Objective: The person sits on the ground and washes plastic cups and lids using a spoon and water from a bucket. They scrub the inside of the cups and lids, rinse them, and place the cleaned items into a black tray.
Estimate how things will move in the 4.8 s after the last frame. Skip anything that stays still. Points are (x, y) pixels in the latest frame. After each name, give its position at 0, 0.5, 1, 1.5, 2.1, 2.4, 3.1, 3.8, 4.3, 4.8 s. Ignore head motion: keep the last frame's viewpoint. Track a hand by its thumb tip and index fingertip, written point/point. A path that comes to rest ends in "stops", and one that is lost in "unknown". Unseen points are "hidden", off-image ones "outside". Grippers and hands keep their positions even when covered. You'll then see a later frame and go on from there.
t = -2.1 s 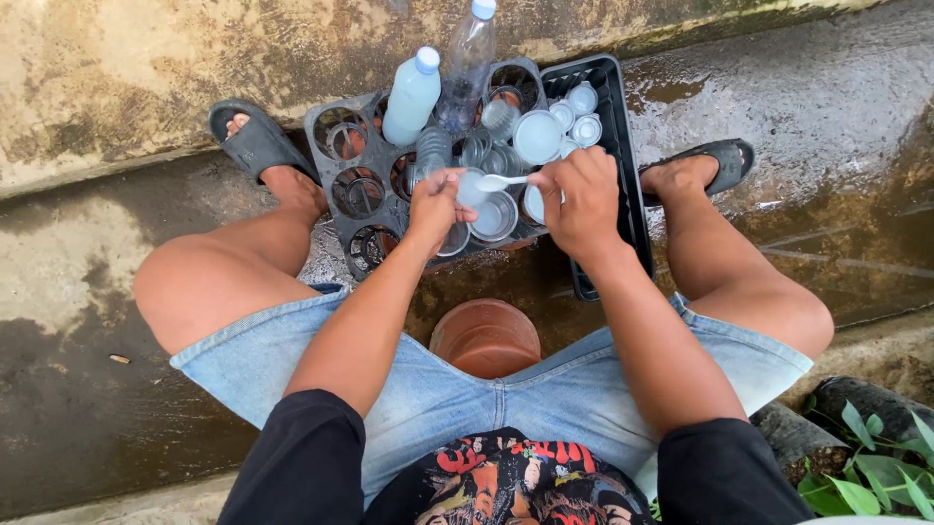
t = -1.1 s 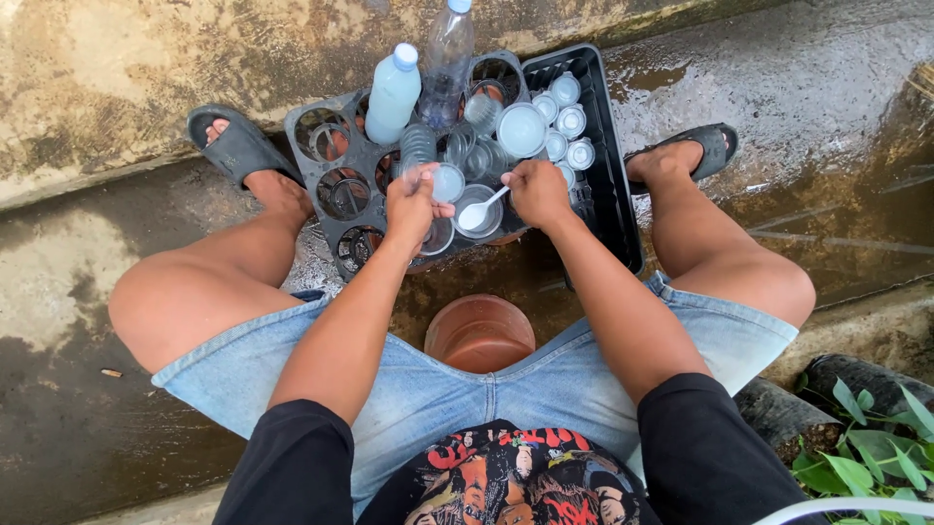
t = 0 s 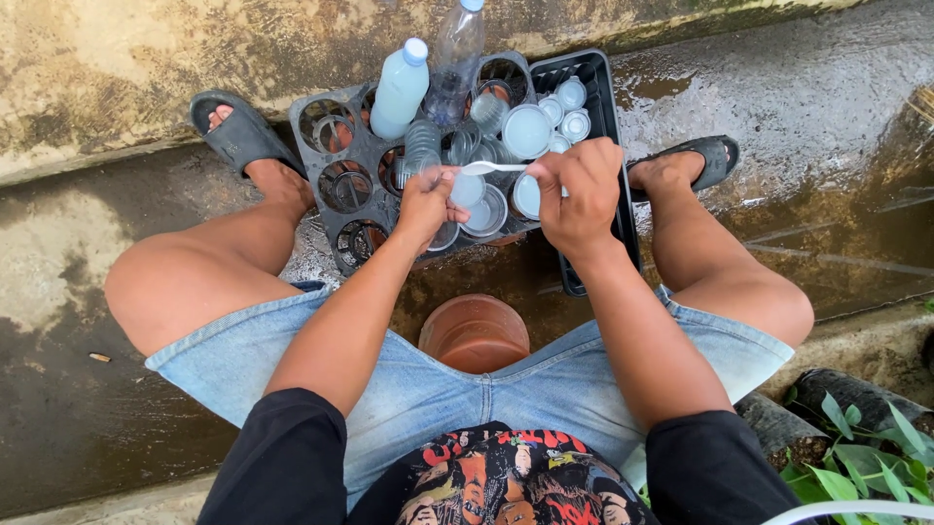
white plastic spoon: (492, 168) (490, 199) hidden hidden (487, 186) (480, 170) (486, 191) (490, 205) (489, 169) (509, 193)
small clear plastic cup with lid: (466, 190) (452, 176) (451, 178) (454, 180) stops
left hand: (445, 174)/(461, 170) (429, 167)/(444, 161) (426, 169)/(441, 161) (431, 168)/(446, 162) stops
right hand: (531, 159)/(538, 169) (501, 179)/(511, 187) (485, 202)/(491, 206) (494, 205)/(496, 210) (524, 173)/(522, 175) (505, 166)/(512, 169) (490, 189)/(500, 192) (520, 176)/(521, 188) (532, 148)/(532, 160) (523, 170)/(536, 179)

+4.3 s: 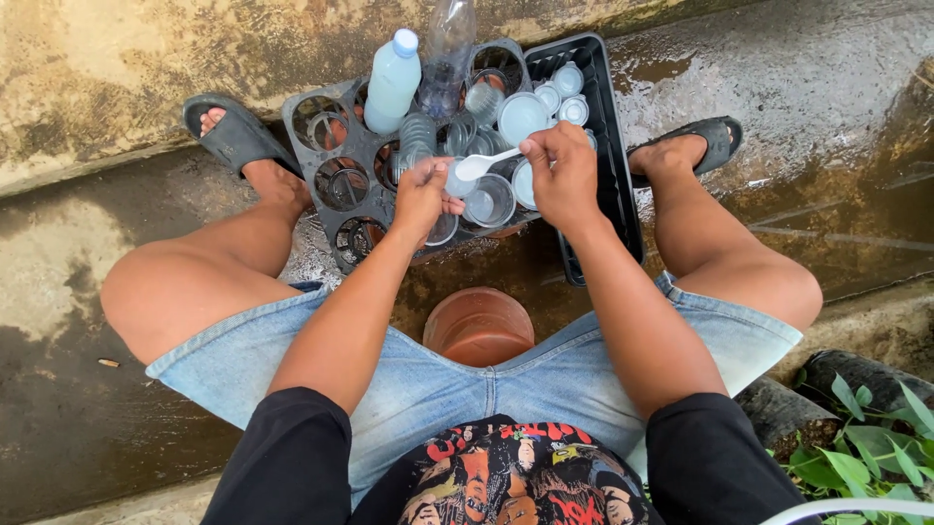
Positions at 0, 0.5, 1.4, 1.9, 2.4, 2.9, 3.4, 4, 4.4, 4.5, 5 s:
white plastic spoon: (486, 162) (507, 185) (490, 199) (490, 162) (493, 155) (486, 183) (482, 201) (488, 172) (479, 173) (491, 168) (488, 187)
right hand: (528, 139)/(529, 151) (520, 161)/(534, 170) (515, 166)/(522, 180) (539, 134)/(536, 153) (526, 148)/(533, 154) (474, 188)/(490, 192) (502, 167)/(509, 178) (537, 141)/(533, 159) (507, 173)/(512, 176) (523, 166)/(525, 167) (473, 182)/(489, 188)

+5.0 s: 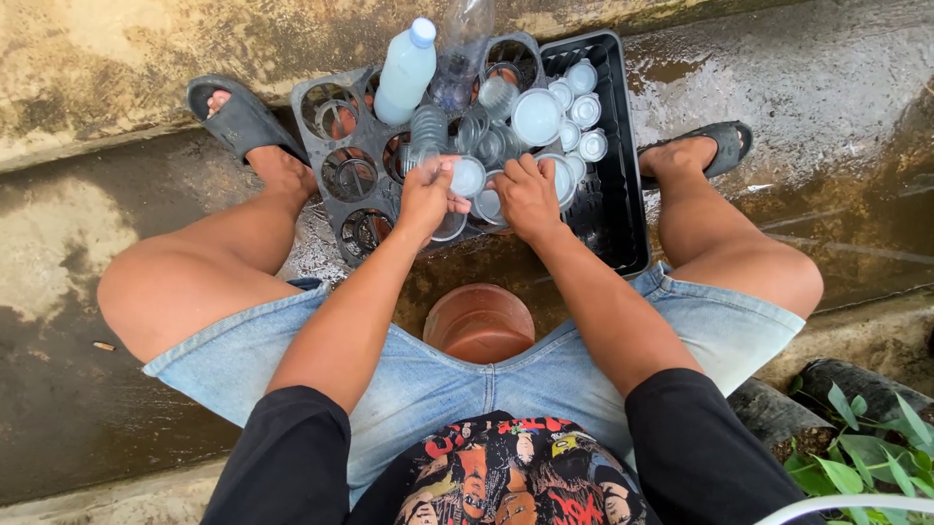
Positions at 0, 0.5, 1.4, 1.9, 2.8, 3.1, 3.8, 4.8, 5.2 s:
white plastic spoon: (503, 185) (498, 196) (504, 163) (508, 188) (497, 197) (509, 180) (523, 155) hidden hidden
small clear plastic cup with lid: (466, 176) (467, 173) (479, 179) (472, 175) (467, 173) (466, 169) (484, 174) (497, 185) (505, 189)
left hand: (444, 164)/(459, 159) (446, 161)/(459, 153) (458, 162)/(474, 158) (451, 161)/(467, 157) (446, 160)/(460, 155) (445, 156)/(459, 151) (465, 157)/(479, 152) (482, 163)/(492, 161) (490, 176)/(489, 145)
right hand: (487, 179)/(502, 186) (524, 160)/(530, 173) (544, 155)/(546, 162) (515, 168)/(526, 177) (523, 159)/(530, 174) (555, 141)/(552, 159) (554, 147)/(560, 156) (520, 183)/(508, 167) (530, 182)/(518, 162)

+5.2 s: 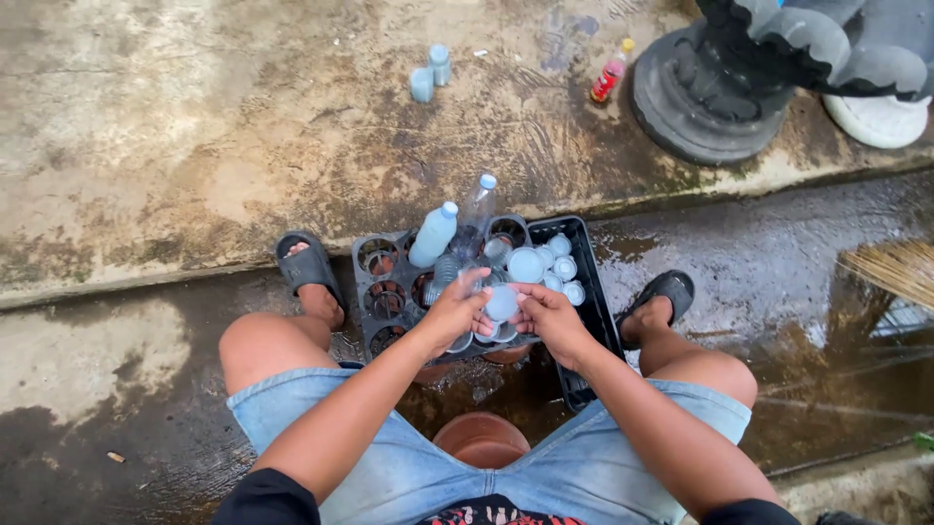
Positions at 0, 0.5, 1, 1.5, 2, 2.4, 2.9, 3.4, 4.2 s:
left hand: (489, 290)/(489, 273) (508, 314)/(485, 261) (528, 319)/(494, 248) (541, 323)/(498, 250) (500, 295)/(489, 263) (491, 294)/(480, 266) (495, 299)/(493, 277) (490, 288)/(492, 275) (493, 291)/(500, 288)
right hand: (518, 298)/(510, 287) (508, 292)/(499, 280) (527, 273)/(502, 279) (517, 278)/(503, 282) (517, 293)/(506, 286) (506, 289)/(493, 287) (503, 296)/(493, 293) (504, 290)/(494, 287) (504, 287)/(498, 286)

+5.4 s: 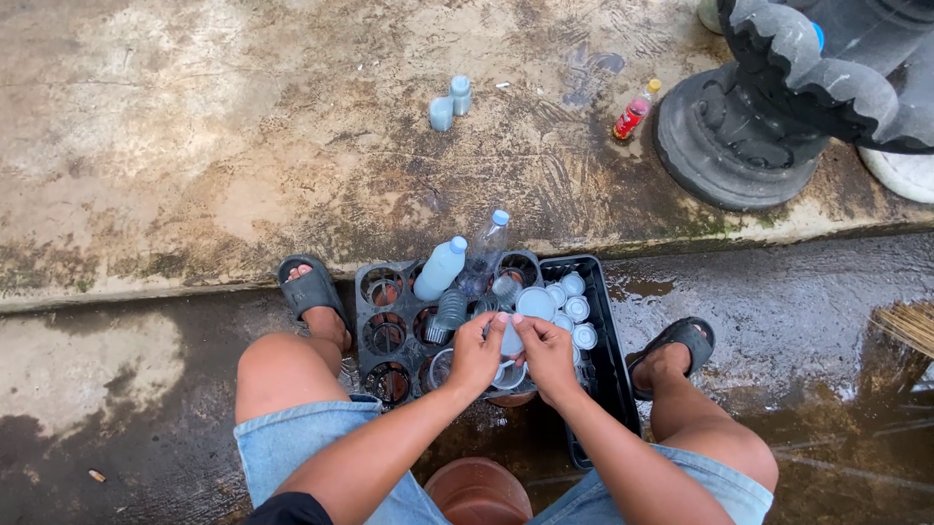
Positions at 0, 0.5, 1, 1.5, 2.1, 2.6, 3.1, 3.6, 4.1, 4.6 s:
small clear plastic cup with lid: (509, 337) (531, 348) (549, 343) (584, 347) (576, 359) (574, 358) (557, 317) stops
left hand: (502, 313)/(513, 323) (528, 331)/(524, 321) (538, 336)/(531, 325) (543, 349)/(536, 360) (546, 359)/(540, 359) (527, 357)/(525, 361) (537, 351)/(537, 356) (541, 357)/(541, 361) (501, 349)/(503, 347) (467, 341)/(471, 336)
right hand: (518, 316)/(510, 317) (534, 338)/(531, 330) (565, 341)/(566, 351) (596, 354)/(598, 357) (582, 368)/(585, 368) (581, 367)/(584, 367) (563, 325)/(565, 325) (554, 308)/(556, 308) (562, 304)/(563, 306) (517, 336)/(513, 325)

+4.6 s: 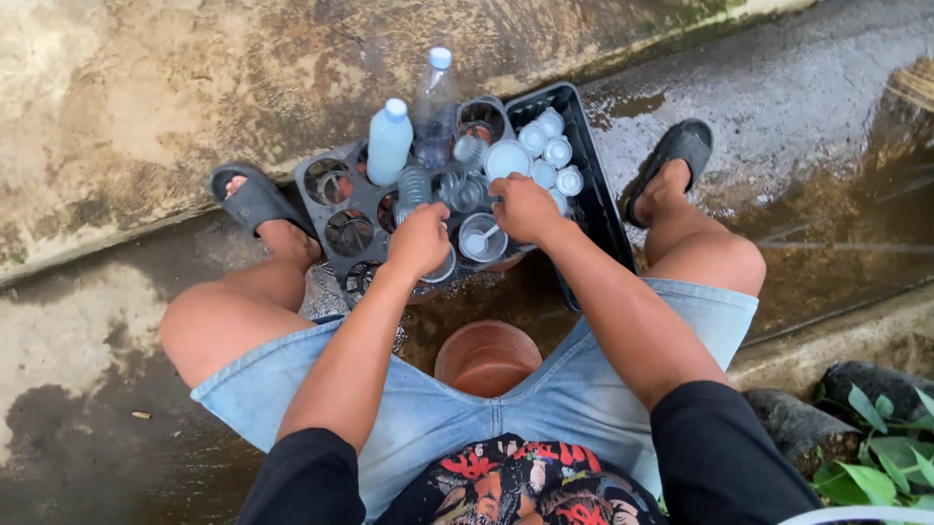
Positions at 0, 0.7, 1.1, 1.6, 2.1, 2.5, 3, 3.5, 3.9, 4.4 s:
short stack of small clear plastic cups: (470, 150) (470, 150) (471, 158) (473, 166) (476, 172) (478, 176) (476, 192) (481, 177) (454, 194) (454, 201)
left hand: (442, 227)/(446, 220) (461, 247)/(461, 234) (455, 252)/(456, 239) (457, 257)/(459, 244) (459, 260)/(462, 247) (461, 264)/(464, 248) (466, 264)/(470, 246) (466, 238)/(462, 212) (474, 207)/(448, 163) (473, 216)/(454, 171)
right hand: (498, 207)/(493, 195) (485, 181)/(467, 150) (478, 182)/(460, 143) (475, 183)/(468, 152) (473, 190)/(470, 161) (478, 200)/(467, 165) (479, 211)/(461, 179) (474, 192)/(474, 159) (466, 197)/(455, 168) (472, 206)/(467, 181)

